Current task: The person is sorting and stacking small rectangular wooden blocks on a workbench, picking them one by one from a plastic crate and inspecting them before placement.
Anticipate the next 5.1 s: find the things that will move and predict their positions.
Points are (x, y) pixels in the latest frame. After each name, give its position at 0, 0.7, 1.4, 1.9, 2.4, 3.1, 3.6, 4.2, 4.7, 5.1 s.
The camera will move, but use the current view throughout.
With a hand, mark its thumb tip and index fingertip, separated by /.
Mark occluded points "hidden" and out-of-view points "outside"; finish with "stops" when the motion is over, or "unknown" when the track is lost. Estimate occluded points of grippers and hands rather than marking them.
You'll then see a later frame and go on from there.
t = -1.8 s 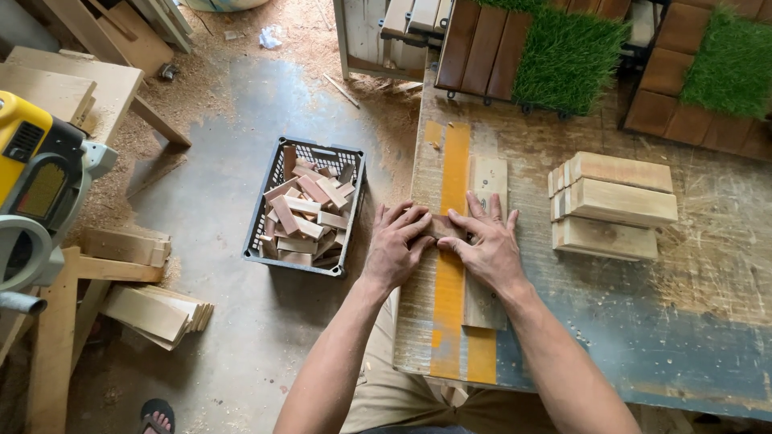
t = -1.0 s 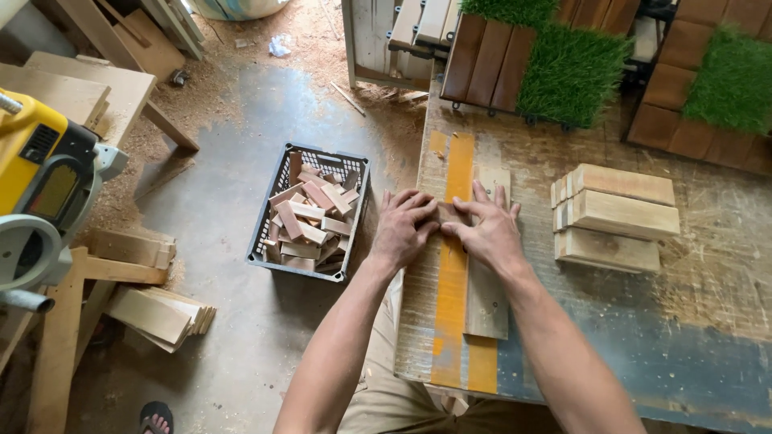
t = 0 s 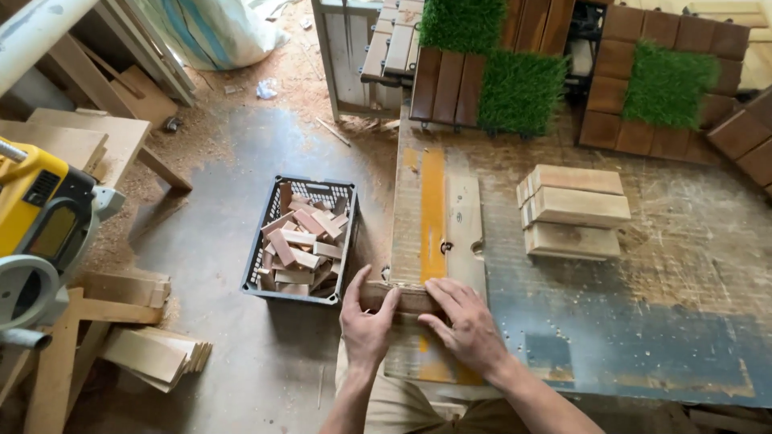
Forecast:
reddish two-tone wooden block: (404, 299) (421, 270) (421, 246) (423, 210) (416, 275) (374, 336) (339, 286) (298, 240) stops
pale wooden block: (574, 240) (574, 240) (574, 240) (574, 240) (574, 240) (574, 240) (574, 240) (574, 240) (570, 242) (513, 279)
left hand: (395, 291)/(368, 267) (411, 275)/(402, 253) (411, 249)/(402, 228) (414, 216)/(406, 197) (387, 270)/(398, 269) (308, 348)/(310, 328) (284, 325)/(269, 304) (438, 311)/(426, 283) (557, 280)/(531, 230) (487, 295)/(474, 270)
right hand: (421, 320)/(426, 283) (422, 279)/(428, 256) (424, 251)/(426, 229) (428, 216)/(428, 197) (439, 267)/(435, 239) (392, 338)/(396, 338) (389, 321)/(379, 304) (570, 290)/(572, 272) (590, 269)/(618, 249) (537, 304)/(552, 294)

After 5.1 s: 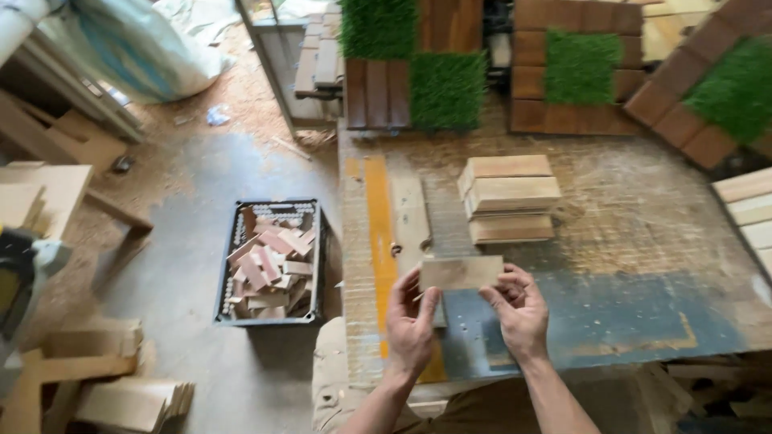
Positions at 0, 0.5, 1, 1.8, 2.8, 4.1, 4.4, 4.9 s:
pale wooden block: (462, 272) (359, 308) (376, 299) (376, 240) (371, 182) (375, 290) (377, 258) (376, 231)
left hand: (434, 292)/(420, 270) (332, 310)/(317, 294) (372, 311)/(365, 286) (368, 254)/(363, 231) (367, 194)/(361, 176) (369, 307)/(366, 281) (373, 271)/(366, 251) (370, 243)/(363, 224)
right hand: (487, 293)/(500, 281) (383, 328)/(390, 276) (373, 317)/(379, 285) (378, 256)/(376, 228) (384, 197)/(400, 171) (383, 305)/(382, 269) (378, 272)/(380, 244) (377, 243)/(378, 217)

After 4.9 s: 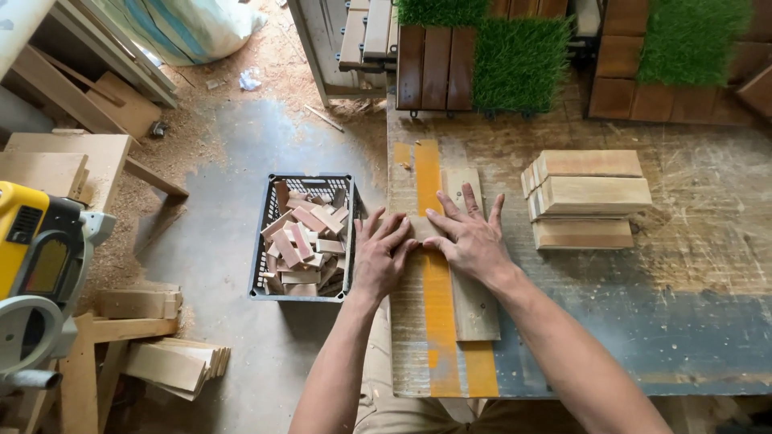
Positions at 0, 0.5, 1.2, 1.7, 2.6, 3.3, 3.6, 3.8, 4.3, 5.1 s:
pale wooden block: (423, 229) (421, 177) (441, 282) (459, 357) (452, 338) (458, 312) (462, 302) (426, 295) (303, 252) (339, 249)
tan wooden block: (584, 233) (584, 233) (584, 233) (584, 233) (584, 233) (584, 233) (584, 233) (584, 233) (584, 233) (564, 259)
left hand: (418, 242)/(410, 220) (415, 192)/(411, 175) (447, 312)/(452, 330) (473, 412)/(479, 396) (467, 383)/(475, 369) (459, 350)/(476, 329) (426, 357)/(435, 327) (409, 363)/(406, 330) (320, 289)/(288, 294) (550, 298)/(523, 253)
right hand: (425, 243)/(427, 213) (424, 192)/(432, 161) (486, 295)/(477, 290) outside/(526, 425) (521, 401)/(523, 394) (511, 337)/(505, 293) (509, 320)/(507, 287) (505, 308)/(498, 289) (538, 316)/(537, 299) (592, 287)/(605, 266)

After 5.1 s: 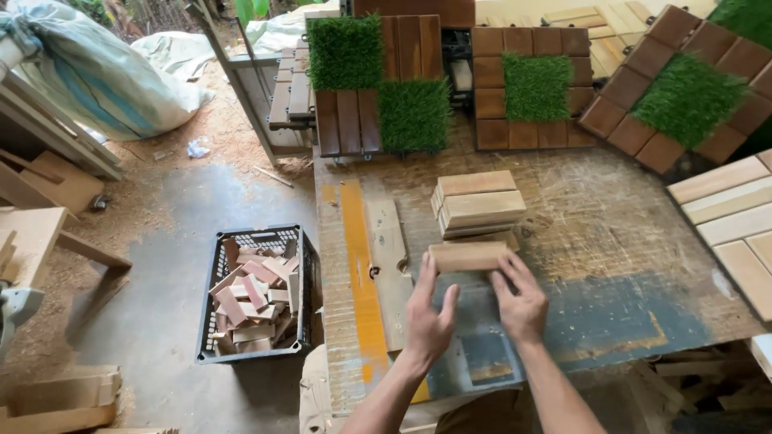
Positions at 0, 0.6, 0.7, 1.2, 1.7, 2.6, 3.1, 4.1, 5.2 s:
tan wooden block: (468, 257) (351, 335) (341, 334) (352, 319) (359, 272) (355, 233) (339, 224) (365, 311) (360, 239)
left hand: (456, 288)/(431, 254) (316, 349)/(301, 323) (308, 342)/(296, 319) (350, 333)/(333, 303) (353, 285)/(344, 263) (350, 244)/(341, 225) (339, 241)/(328, 236) (358, 323)/(349, 301) (351, 249)/(346, 230)
right hand: (494, 277)/(500, 258) (385, 348)/(380, 314) (371, 348)/(366, 314) (358, 336)/(359, 301) (355, 288)/(355, 258) (353, 245)/(352, 217) (367, 260)/(370, 224) (363, 329)/(366, 298) (360, 251)/(356, 229)

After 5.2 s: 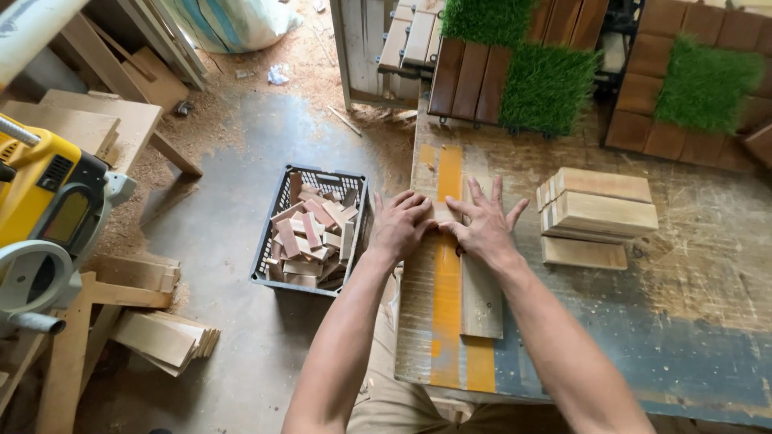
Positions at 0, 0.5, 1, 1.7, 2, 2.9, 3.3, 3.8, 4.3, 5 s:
tan wooden block: (442, 213) (430, 212) (426, 289) (401, 310) (343, 264) (305, 238) stops
light brown wooden block: (584, 254) (584, 254) (584, 254) (584, 254) (584, 254) (581, 251) (579, 273) (429, 296) (418, 290) (434, 258)
left hand: (435, 222)/(433, 201) (435, 227)/(432, 218) (391, 306)/(393, 287) (350, 360)/(328, 325) (318, 305)/(304, 291) (576, 301)/(554, 244) (552, 294)/(554, 264) (388, 290)/(382, 275) (403, 289)/(374, 264) (429, 273)/(426, 251)
right hand: (445, 227)/(445, 203) (469, 250)/(485, 214) (451, 318)/(450, 278) (431, 314)/(422, 282) (436, 307)/(429, 279) (591, 274)/(614, 252) (610, 299)/(630, 278) (455, 308)/(461, 292) (429, 311)/(448, 273) (432, 272)/(440, 248)

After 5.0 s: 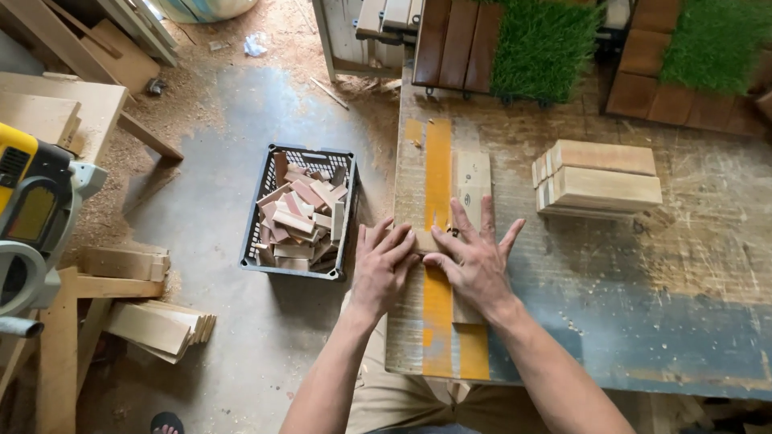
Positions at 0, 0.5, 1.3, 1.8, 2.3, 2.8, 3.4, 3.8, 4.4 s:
light brown wooden block: (425, 241) (424, 222) (425, 177) (407, 238) (413, 298) (417, 289) (425, 241) (425, 233) (427, 218)
left hand: (420, 258)/(416, 234) (420, 239)/(418, 214) (421, 192)/(420, 169) (420, 241)/(403, 215) (400, 290)/(373, 279) (404, 293)/(381, 255) (421, 255)/(416, 235) (421, 247)/(417, 227) (423, 233)/(418, 212)
right hand: (422, 258)/(431, 231) (426, 236)/(431, 212) (431, 189)/(433, 166) (430, 272)/(449, 226) (420, 318)/(426, 272) (426, 307)/(429, 272) (430, 258)/(435, 231) (429, 250)/(434, 223) (430, 233)/(435, 207)

